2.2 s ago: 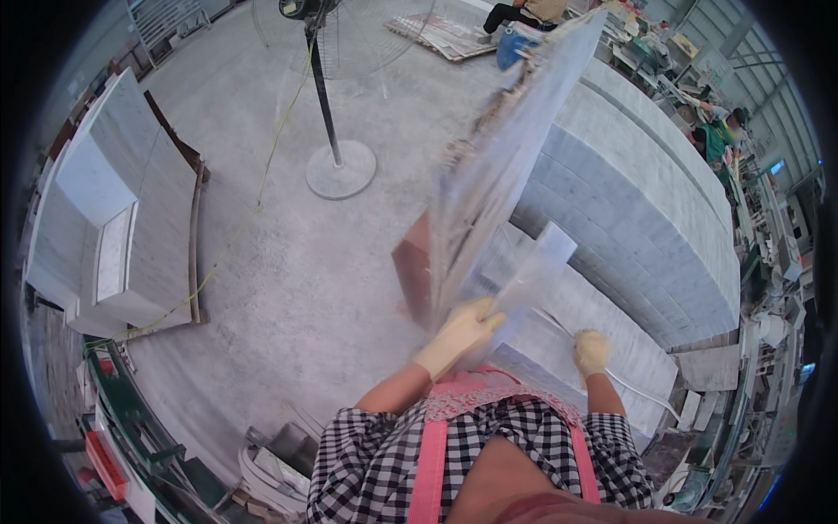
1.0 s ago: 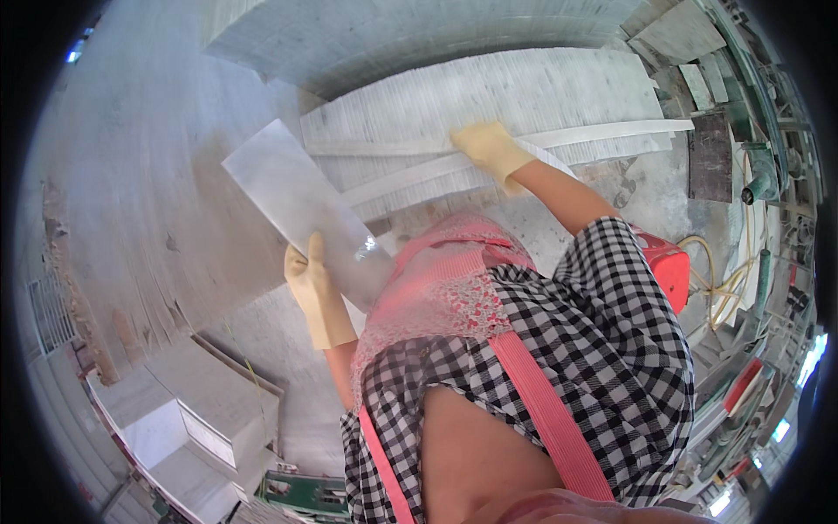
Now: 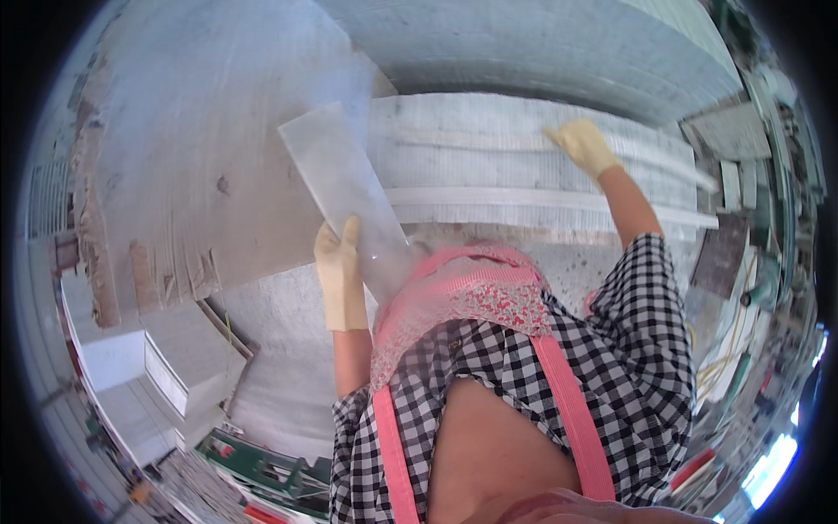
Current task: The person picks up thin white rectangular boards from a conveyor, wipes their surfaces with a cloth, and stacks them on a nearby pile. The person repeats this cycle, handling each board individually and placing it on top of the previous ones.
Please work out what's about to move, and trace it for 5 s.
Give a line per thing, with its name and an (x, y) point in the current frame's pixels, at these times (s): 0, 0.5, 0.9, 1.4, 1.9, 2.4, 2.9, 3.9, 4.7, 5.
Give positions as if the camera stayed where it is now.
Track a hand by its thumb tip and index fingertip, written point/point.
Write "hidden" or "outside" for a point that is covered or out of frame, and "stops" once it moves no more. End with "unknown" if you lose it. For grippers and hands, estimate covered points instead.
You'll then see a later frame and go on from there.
single white marble tile: (348, 199) (360, 174) (392, 155) (403, 149) (560, 150) (569, 279) (567, 286) (550, 255) (554, 252) (554, 244)
long thin white spacer strip: (550, 141) (442, 199) (280, 285) (280, 285) (280, 285) (546, 179) (534, 170) (468, 150) (503, 146) (479, 141)
left hand: (351, 220)/(353, 216) (388, 210)/(391, 205) (418, 187)/(416, 173) (437, 173)/(448, 162) (451, 188)/(451, 163) (426, 175)/(430, 146) (422, 167)/(419, 149) (415, 157)/(419, 156) (424, 157)/(421, 143) (450, 226)/(457, 198)
right hand: (560, 138)/(549, 130) (531, 157)/(526, 119) (480, 179)/(478, 162) (478, 156)/(470, 139) (587, 166)/(586, 161) (566, 293)/(567, 295) (560, 300)/(558, 304) (572, 269)/(569, 271) (561, 283)/(562, 279) (555, 268)/(555, 273)

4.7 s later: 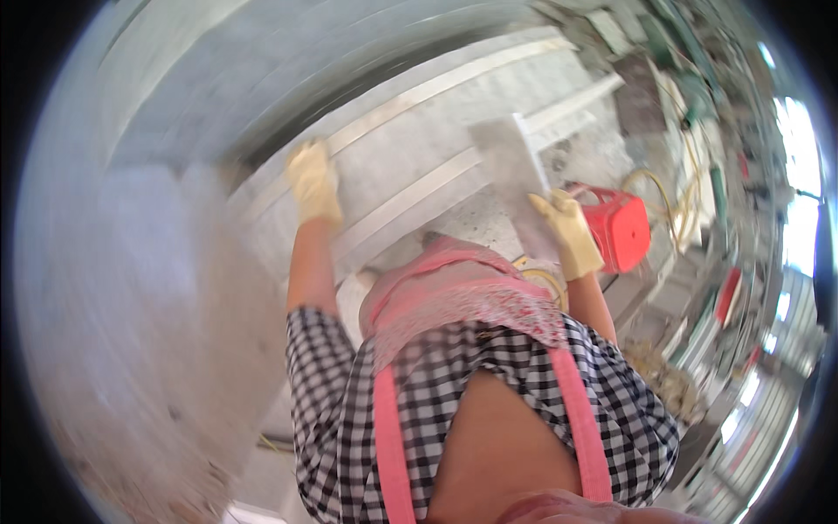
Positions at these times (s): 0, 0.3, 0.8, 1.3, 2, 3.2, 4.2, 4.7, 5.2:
single white marble tile: (519, 181) (517, 174) (504, 167) (332, 186) (258, 268) (271, 243) (293, 290) (293, 290) hidden
long thin white spacer strip: (406, 100) (378, 107) stops
left hand: (333, 155)/(323, 142) (397, 207)/(389, 176) (388, 208)/(384, 190) (365, 218)/(355, 200) (358, 253)/(341, 238) (339, 280)/(324, 276) (352, 194)/(365, 198) (421, 186)/(428, 187) (423, 99)/(431, 106)
right hand: (535, 203)/(534, 198) (524, 194)/(526, 197) (517, 183)/(520, 176) (365, 148)/(343, 142) (264, 232)/(257, 241) (367, 145)/(359, 143) (530, 215)/(531, 213) (550, 185)/(547, 184) (556, 175)/(553, 180)

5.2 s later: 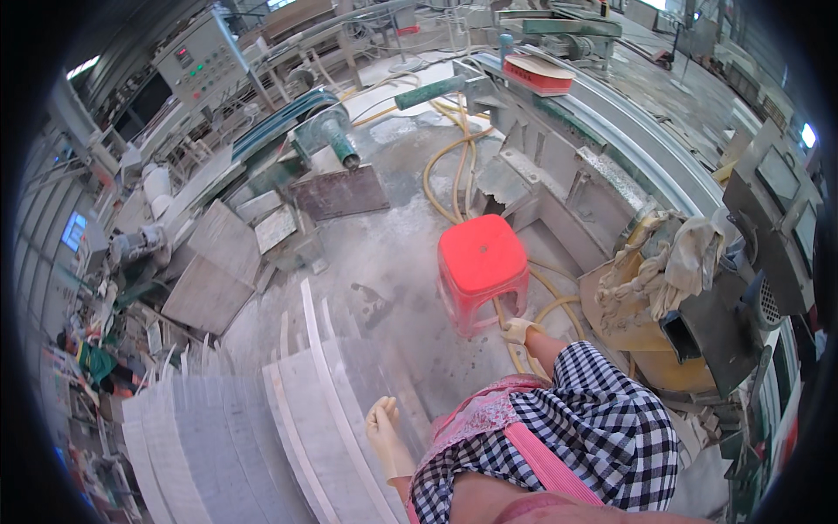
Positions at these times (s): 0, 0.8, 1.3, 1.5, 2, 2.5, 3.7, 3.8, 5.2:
left hand: (377, 407)/(384, 401) (323, 289)/(332, 287) (280, 286)/(290, 284) (270, 248)/(278, 247) (265, 207)/(272, 207) (230, 198)/(238, 197) (188, 193)/(190, 195) (187, 189)/(188, 193) (191, 180)/(191, 182)
right hand: (498, 337)/(501, 337) (480, 265)/(481, 265) (415, 212)/(422, 223) (384, 194)/(393, 203) (350, 152)/(354, 165) (298, 138)/(301, 149) (213, 143)/(215, 145) (213, 143)/(214, 144) (204, 158)/(206, 155)

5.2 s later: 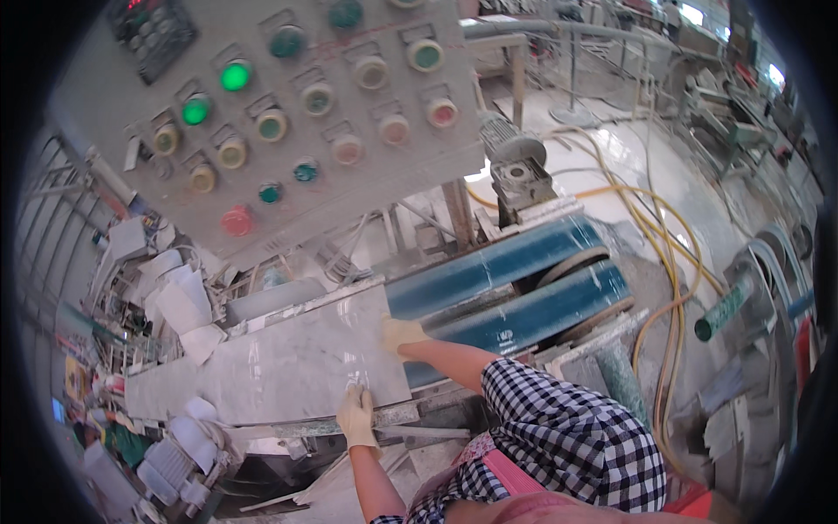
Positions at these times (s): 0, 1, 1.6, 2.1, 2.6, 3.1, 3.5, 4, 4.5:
bunch of white marble tiles: (382, 343) (369, 336) (403, 317) (402, 315) (403, 307) (384, 320) (376, 310) (372, 306) (375, 302)
left hand: (366, 392)/(359, 386) (350, 430)/(351, 420) (360, 367)/(346, 364) (367, 345)/(331, 332) (349, 338)/(335, 331) (354, 323)/(360, 318) (338, 351)/(304, 338) (313, 341)/(306, 333) (350, 316)/(354, 308)
right hand: (389, 338)/(388, 323) (358, 352)/(356, 335) (417, 326)/(412, 324) (415, 329)/(413, 325) (421, 325)/(415, 321) (391, 323)/(391, 315) (387, 317)/(394, 324) (391, 313)/(394, 321) (388, 327)/(397, 310)

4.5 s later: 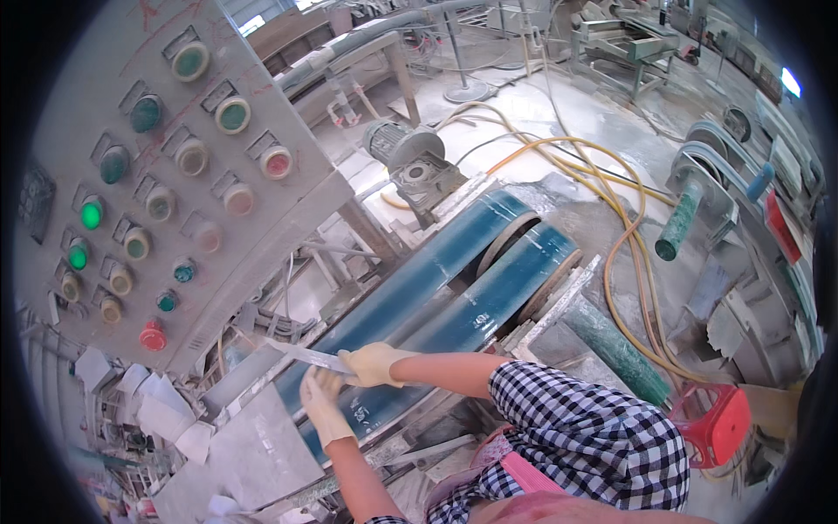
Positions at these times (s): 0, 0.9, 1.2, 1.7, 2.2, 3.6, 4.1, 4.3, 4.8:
bunch of white marble tiles: (327, 363) (324, 359) (342, 357) (346, 344) (352, 333) (340, 333) (383, 339) (392, 345) (400, 338)
left hand: (313, 382)/(315, 372) (281, 426)/(272, 422) (314, 412)/(312, 401) (294, 382)/(294, 380) (275, 412)/(253, 416) (336, 406)/(339, 394) (353, 440)/(348, 430) (358, 393)/(329, 381) (364, 377)/(331, 351)
right hand: (346, 380)/(350, 362) (353, 371)/(350, 356) (359, 369)/(361, 354) (352, 353)/(346, 320) (365, 341)/(352, 307) (349, 343)/(343, 314) (406, 341)/(377, 318) (424, 339)/(382, 317) (453, 326)/(452, 271)

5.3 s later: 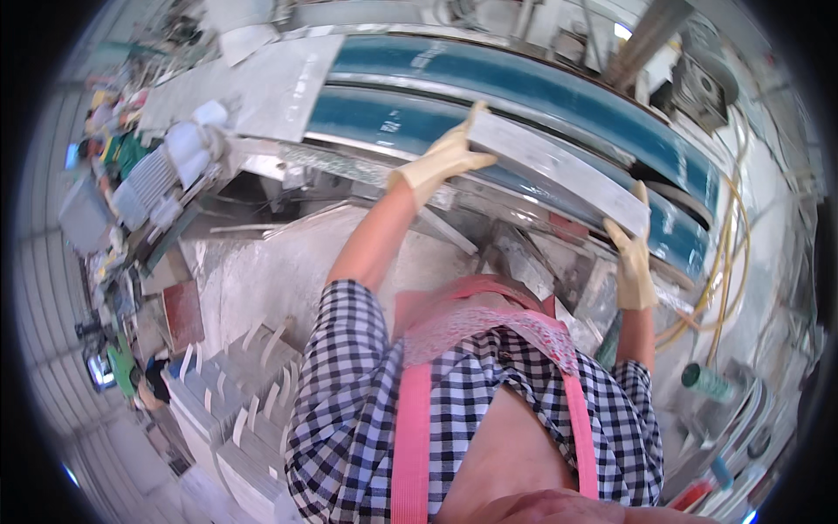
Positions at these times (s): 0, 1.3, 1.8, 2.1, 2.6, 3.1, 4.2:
bunch of white marble tiles: (559, 172) (408, 338) (405, 481) (404, 502) (391, 518) outside outside
left hand: (492, 161)/(478, 100) (392, 393)/(386, 371) (432, 508)/(437, 498) (433, 521)/(439, 512) outside outside outside
right hand: (608, 224)/(638, 188) (438, 286)/(447, 270) (365, 458)/(370, 446) (366, 488)/(371, 478) (363, 502)/(366, 491) (368, 523)/(370, 511) (312, 520)/(302, 518)

